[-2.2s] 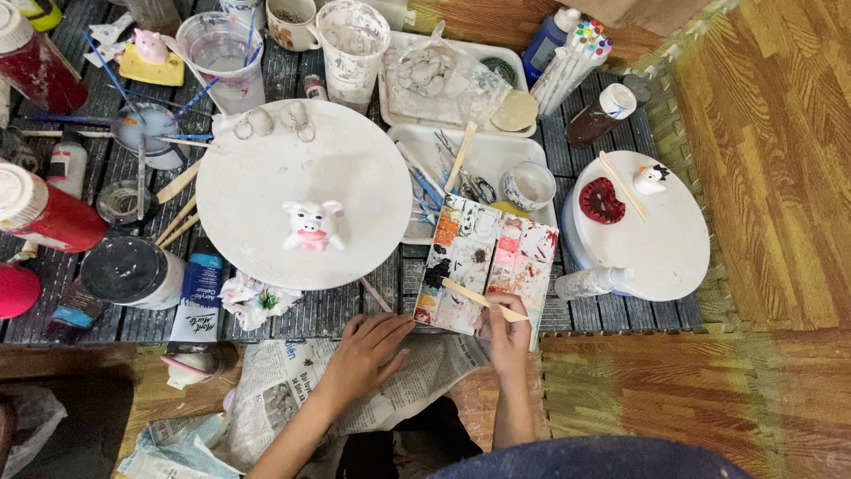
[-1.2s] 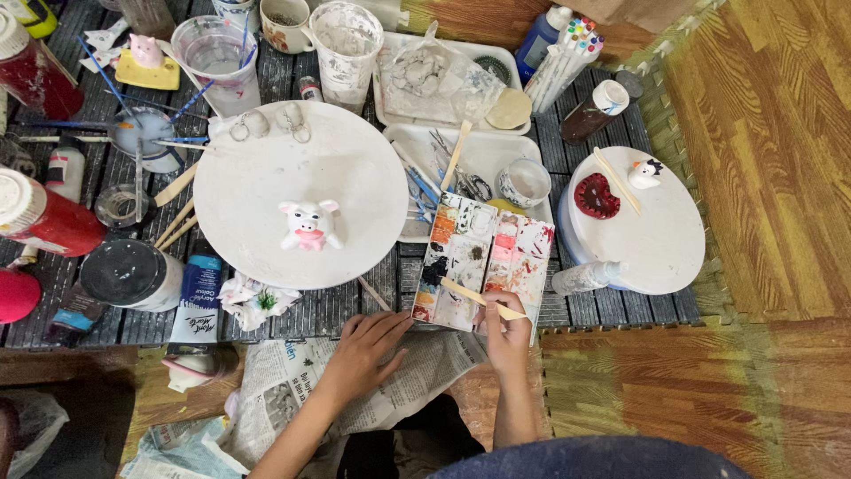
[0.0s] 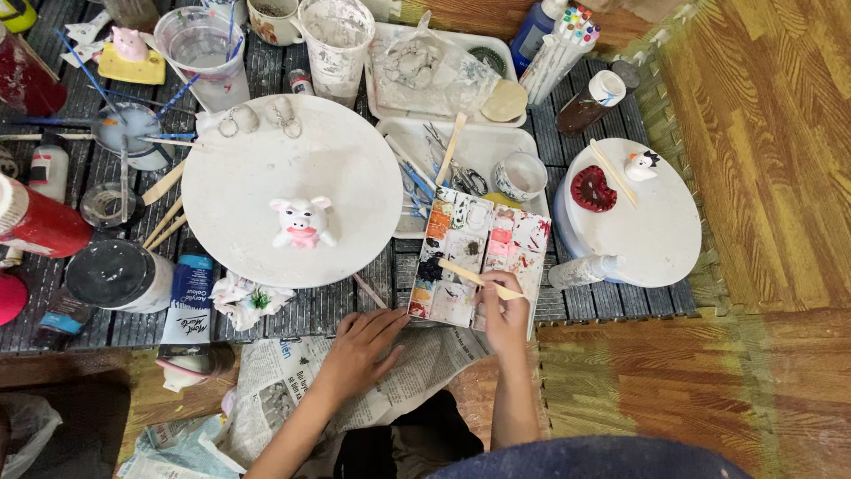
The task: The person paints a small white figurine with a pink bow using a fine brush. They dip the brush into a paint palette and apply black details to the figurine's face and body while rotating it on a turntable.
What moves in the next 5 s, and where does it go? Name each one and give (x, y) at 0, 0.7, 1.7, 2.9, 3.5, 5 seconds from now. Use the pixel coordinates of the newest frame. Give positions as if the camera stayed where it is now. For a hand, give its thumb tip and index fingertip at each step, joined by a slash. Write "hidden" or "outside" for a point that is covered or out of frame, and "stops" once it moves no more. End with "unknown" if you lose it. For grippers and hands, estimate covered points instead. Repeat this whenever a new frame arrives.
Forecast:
flat wooden stick: (479, 279) (473, 287) (476, 287) (476, 289) (474, 288) (417, 307)
left hand: (400, 351)/(404, 316) (398, 350)/(403, 316) (397, 351)/(403, 318) (397, 350)/(402, 316) (395, 349)/(400, 316) (407, 310)/(417, 308)
right hand: (487, 286)/(482, 281) (479, 289)/(474, 287) (484, 288)/(479, 286) (482, 287)/(477, 284) (479, 286)/(474, 283) (406, 330)/(405, 301)

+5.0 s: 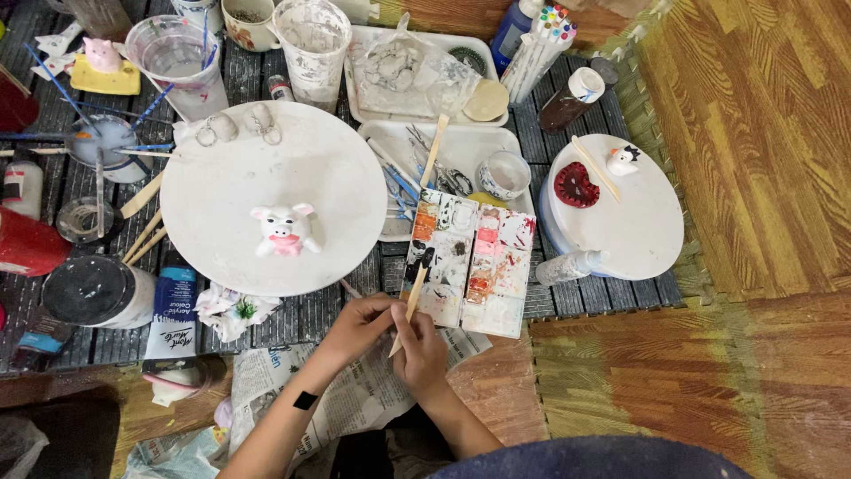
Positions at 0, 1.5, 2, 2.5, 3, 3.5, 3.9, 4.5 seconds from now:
flat wooden stick: (410, 307) (377, 274) (376, 275) (362, 274) stops
white jar with black lid: (98, 293) (98, 293) (98, 293) (98, 293) (98, 293) (59, 308) (59, 319) (43, 336)
crumpled paint-stained tissue: (235, 310) (235, 310) (235, 310) (235, 310) (235, 310) (235, 310) (235, 310) (203, 303)
left hand: (399, 311)/(409, 308) (366, 289)/(365, 276) (370, 295)/(367, 284) (378, 374)/(374, 326) (88, 325)/outside (60, 317)/outside (64, 339)/outside (63, 344)/outside
right hand: (398, 331)/(396, 302) (462, 309)/(470, 290) (458, 308)/(458, 303) (377, 331)/(317, 297) (280, 322)/(262, 324) (248, 311)/(241, 307) (261, 301)/(253, 290) (163, 305)/(121, 283)

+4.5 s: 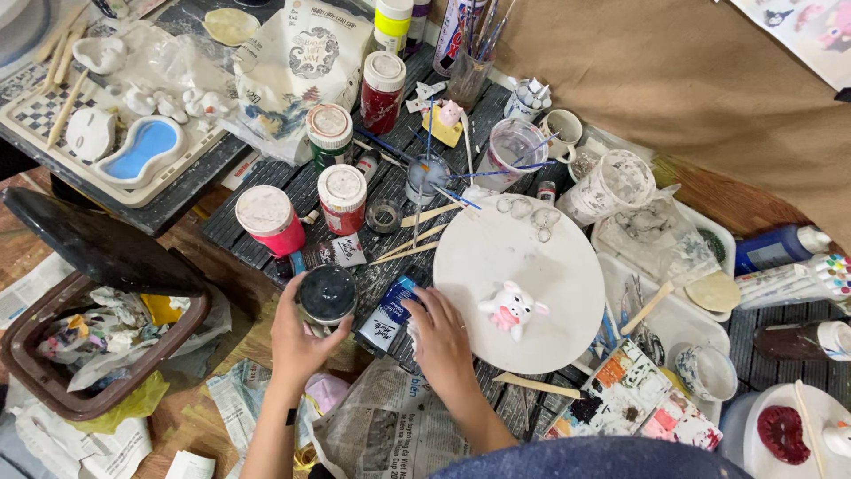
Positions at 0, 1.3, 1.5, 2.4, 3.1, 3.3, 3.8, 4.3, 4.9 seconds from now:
crumpled paint-stained tissue: (416, 335) (434, 333) (435, 331) (452, 353) (442, 362) (453, 368) (441, 304) (429, 326) (429, 326)
blue acrylic paint tube: (390, 314) (390, 314) (410, 288) (394, 287) (395, 306) stops
white paint marker: hidden hidden hidden hidden hidden (631, 285) (759, 395) (560, 458) (593, 464)
left hand: (348, 318)/(299, 275) (391, 333)/(372, 312) (410, 339)/(415, 308) (440, 310)/(443, 289) (441, 324)/(432, 295) (440, 346)/(432, 316) (452, 342)/(449, 323) (514, 457)/(519, 444) outside
right hand: (416, 331)/(408, 302) (457, 337)/(443, 322) (460, 342)/(446, 327) (506, 406)/(504, 398) (607, 325)/(610, 315) (624, 309)/(635, 303) (767, 394)/(777, 387) (551, 455)/(554, 456) (549, 460)/(548, 471)

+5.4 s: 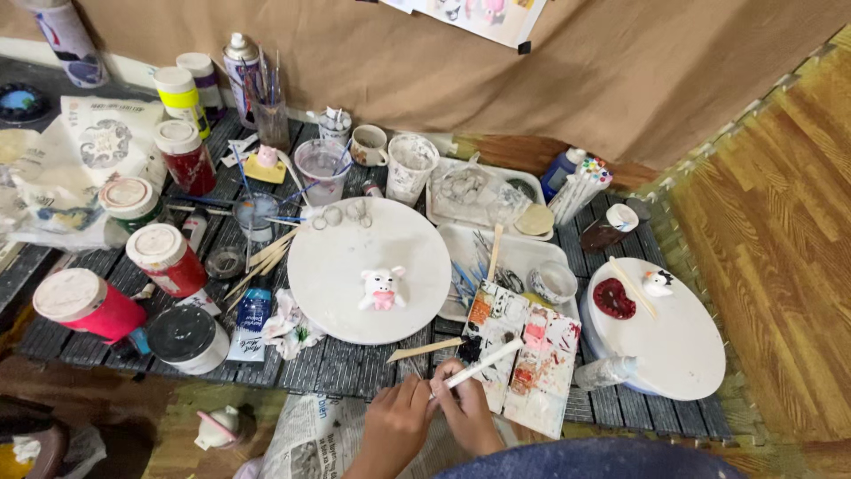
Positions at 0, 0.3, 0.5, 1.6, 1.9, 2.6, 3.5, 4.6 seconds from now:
white paint marker: (479, 365) (480, 351) (485, 348) (451, 320) (446, 326) (444, 331) stops
left hand: (437, 398)/(423, 391) (443, 396)/(436, 402) (432, 374)/(417, 404) (390, 314)/(359, 297) (386, 319)/(361, 300) (382, 322)/(356, 294) stops
right hand: (435, 378)/(439, 385) (445, 372)/(442, 383) (451, 363)/(447, 374) (422, 285)/(427, 291) (423, 289)/(424, 297) (421, 297)/(425, 301) (418, 296)/(421, 302) (421, 298)/(421, 307)

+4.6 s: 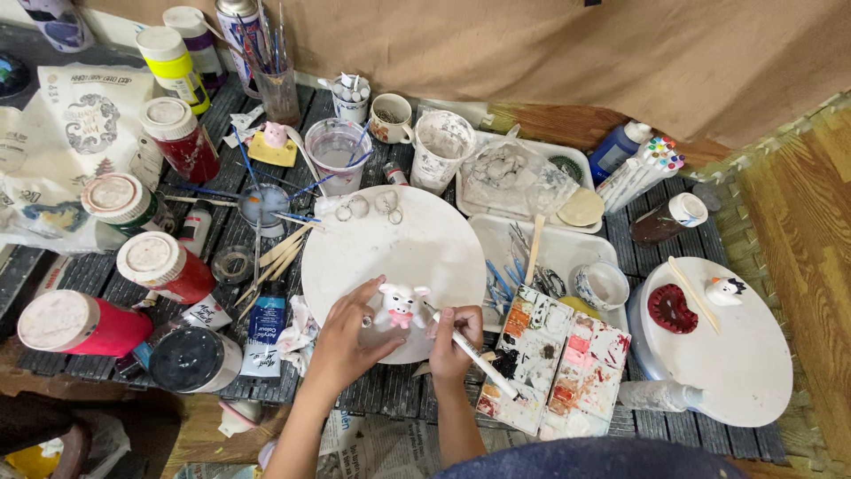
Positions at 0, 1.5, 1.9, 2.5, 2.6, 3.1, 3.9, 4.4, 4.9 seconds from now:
left hand: (400, 340)/(371, 319) (403, 343)/(382, 302) (400, 342)/(376, 312) (402, 342)/(377, 307) (400, 343)/(378, 305) (400, 341)/(373, 316) (401, 341)/(371, 318) (401, 342)/(375, 311) (403, 341)/(377, 310)

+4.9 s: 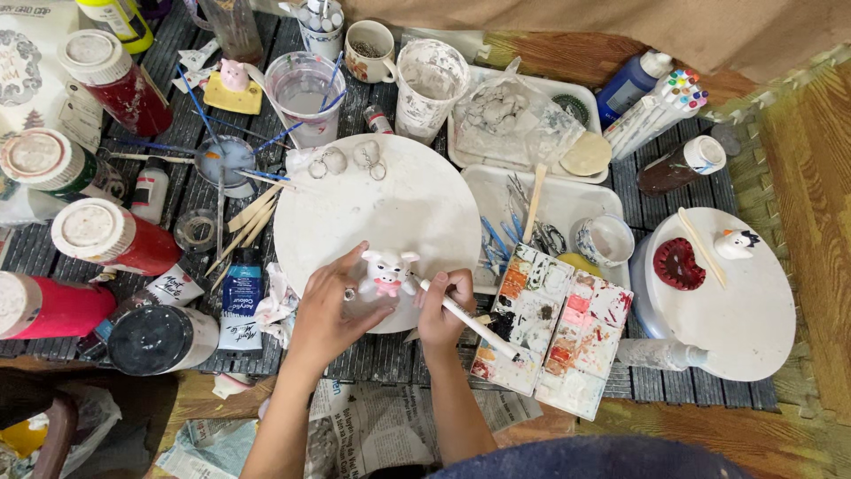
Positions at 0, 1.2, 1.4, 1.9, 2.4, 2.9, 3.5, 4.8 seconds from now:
white paint marker: (467, 318) (464, 320) (466, 321) (467, 317) (467, 320) (467, 321) (460, 318) (484, 320)
small marker cap: (348, 294) (348, 294) (349, 293) (347, 293) (348, 292) (348, 293) (346, 291) (366, 294)
white figurine with pink bow: (387, 273) (387, 274) (386, 273) (385, 274) (386, 273) (385, 273) (385, 274) (423, 252)
right hand: (440, 272)/(438, 285) (437, 276)/(437, 287) (440, 275)/(439, 286) (439, 272)/(436, 286) (438, 273)/(436, 287) (437, 276)/(436, 289) (441, 269)/(445, 272) (475, 268)/(477, 270)

